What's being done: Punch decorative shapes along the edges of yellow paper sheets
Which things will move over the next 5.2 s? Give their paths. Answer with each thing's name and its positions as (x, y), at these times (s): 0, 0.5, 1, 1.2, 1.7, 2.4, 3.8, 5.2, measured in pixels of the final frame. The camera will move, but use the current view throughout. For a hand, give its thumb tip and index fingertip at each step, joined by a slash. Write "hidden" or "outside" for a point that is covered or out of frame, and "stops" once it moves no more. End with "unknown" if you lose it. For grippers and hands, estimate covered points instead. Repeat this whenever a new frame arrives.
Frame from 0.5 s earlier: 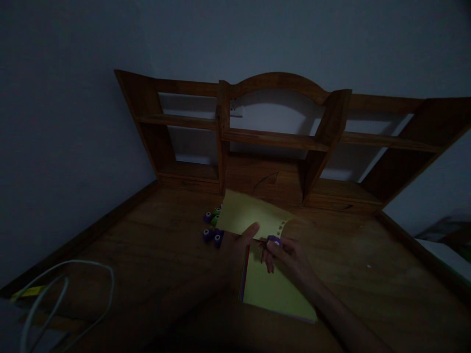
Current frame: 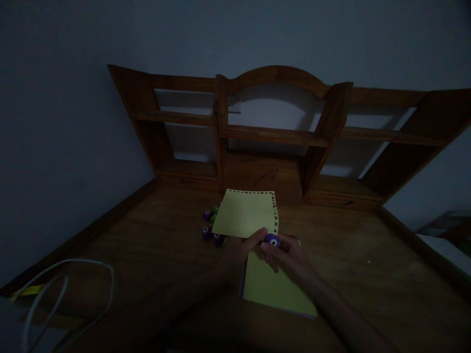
yellow paper sheet with punched edges: (247, 213) (246, 225) (244, 223) (240, 220) (240, 220) (258, 221) (281, 217) (286, 225)
purple craft punch: (272, 241) (269, 244) (267, 241) (264, 235) (264, 234) (268, 234) (277, 235) (269, 245)
left hand: (264, 230)/(262, 229) (264, 230)/(265, 234) (263, 230)/(259, 223) (259, 224)/(256, 222) (259, 223)/(258, 236) (266, 235)/(267, 234) (275, 242)/(276, 235) (265, 242)/(278, 241)
right hand: (264, 245)/(265, 251) (269, 238)/(268, 253) (268, 238)/(269, 254) (268, 240)/(263, 238) (270, 240)/(267, 232) (268, 244)/(270, 228) (281, 238)/(289, 235) (281, 249)/(289, 246)

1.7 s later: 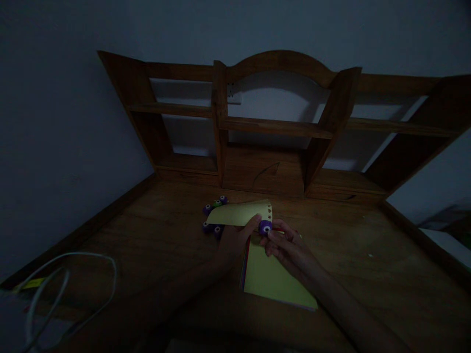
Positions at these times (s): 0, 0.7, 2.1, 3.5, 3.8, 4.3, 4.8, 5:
yellow paper sheet with punched edges: (240, 214) (259, 216) (282, 211) (287, 219) (287, 219) (285, 218) (270, 214) (278, 219)
purple craft punch: (265, 228) (269, 228) (278, 229) (270, 239) (270, 240) (270, 239) (271, 239) (274, 245)
left hand: (260, 217)/(259, 230) (267, 229)/(268, 229) (276, 236)/(277, 229) (266, 236)/(279, 235) (268, 236)/(279, 239) (267, 234)/(275, 238) (271, 233)/(273, 239) (273, 237)/(271, 249)
right hand: (271, 234)/(267, 226) (269, 238)/(271, 222) (283, 233)/(290, 229) (282, 243)/(290, 240) (282, 243)/(289, 240) (281, 242)/(285, 239) (279, 232)/(282, 239) (276, 231)/(287, 250)

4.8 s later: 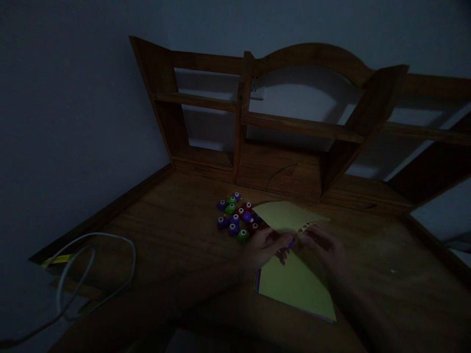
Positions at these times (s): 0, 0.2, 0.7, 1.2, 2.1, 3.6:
yellow paper sheet with punched edges: (290, 217) (298, 222) (298, 226) (301, 226) (307, 225) (318, 204)
purple craft punch: (290, 242) (292, 249) (291, 247) (291, 246) (291, 238) (293, 253)
left hand: (292, 236)/(292, 242) (293, 240)/(288, 253) (296, 240)/(296, 250) (297, 238)/(295, 251) (287, 233)/(289, 235) (291, 245)/(296, 209)
right hand: (299, 237)/(301, 243) (296, 234)/(306, 256) (295, 235)/(305, 260) (296, 235)/(304, 258) (297, 233)/(297, 249) (301, 256)/(295, 259)

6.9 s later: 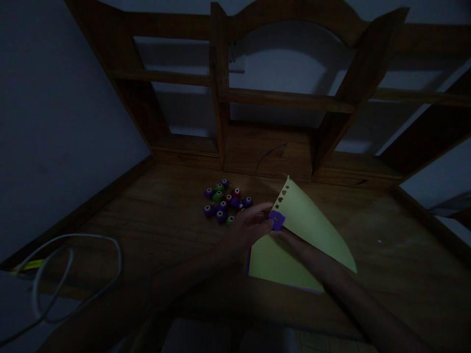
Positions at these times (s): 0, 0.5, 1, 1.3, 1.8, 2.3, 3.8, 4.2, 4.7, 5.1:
yellow paper sheet with punched edges: hidden hidden (314, 224) (324, 223) (320, 224) (311, 221) (287, 206) (302, 202) (317, 218) (317, 217)
left hand: (275, 222)/(281, 208) (273, 223)/(278, 213) (272, 220)/(283, 207) (280, 229)/(280, 206) (272, 228)/(284, 220) (268, 228)/(285, 226) (268, 211)/(273, 209) (278, 233)/(288, 211) (273, 232)/(292, 228) (285, 229)/(281, 215)

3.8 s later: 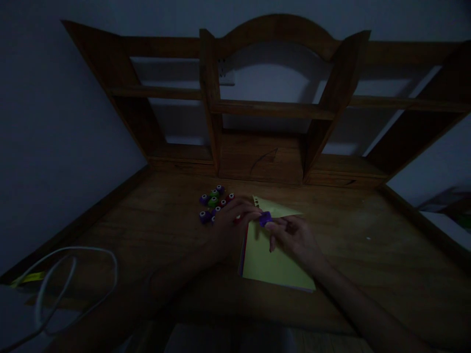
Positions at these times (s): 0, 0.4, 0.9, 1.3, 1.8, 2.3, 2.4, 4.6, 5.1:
yellow paper sheet with punched edges: (275, 208) (288, 204) (302, 218) (302, 217) (300, 211) (322, 196) (329, 199) (317, 202) (313, 201)
purple craft punch: (265, 220) (270, 224) (267, 222) (265, 220) (269, 224) (265, 222) (264, 218) hidden (182, 216)
left hand: (257, 214)/(262, 212) (268, 234)/(276, 213) (263, 234)/(279, 228) (274, 230)/(271, 217) (273, 231)/(267, 218) (270, 232)/(260, 218) (268, 225)/(260, 214) unknown

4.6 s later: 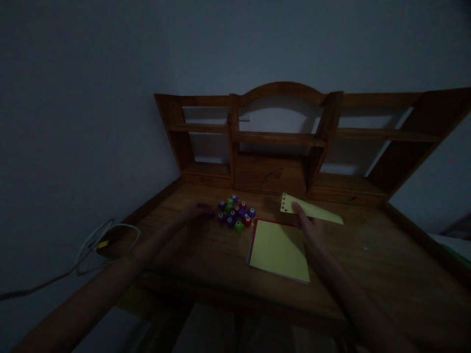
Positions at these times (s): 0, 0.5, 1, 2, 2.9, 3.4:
yellow paper sheet with punched edges: (311, 209) (308, 208) (307, 210) (284, 211) (295, 203) (261, 218)
right hand: (298, 207)/(295, 215) (295, 208)/(293, 216) (293, 210)/(290, 214) (292, 214)/(293, 228) (291, 220)/(285, 213) (285, 216)/(277, 206)

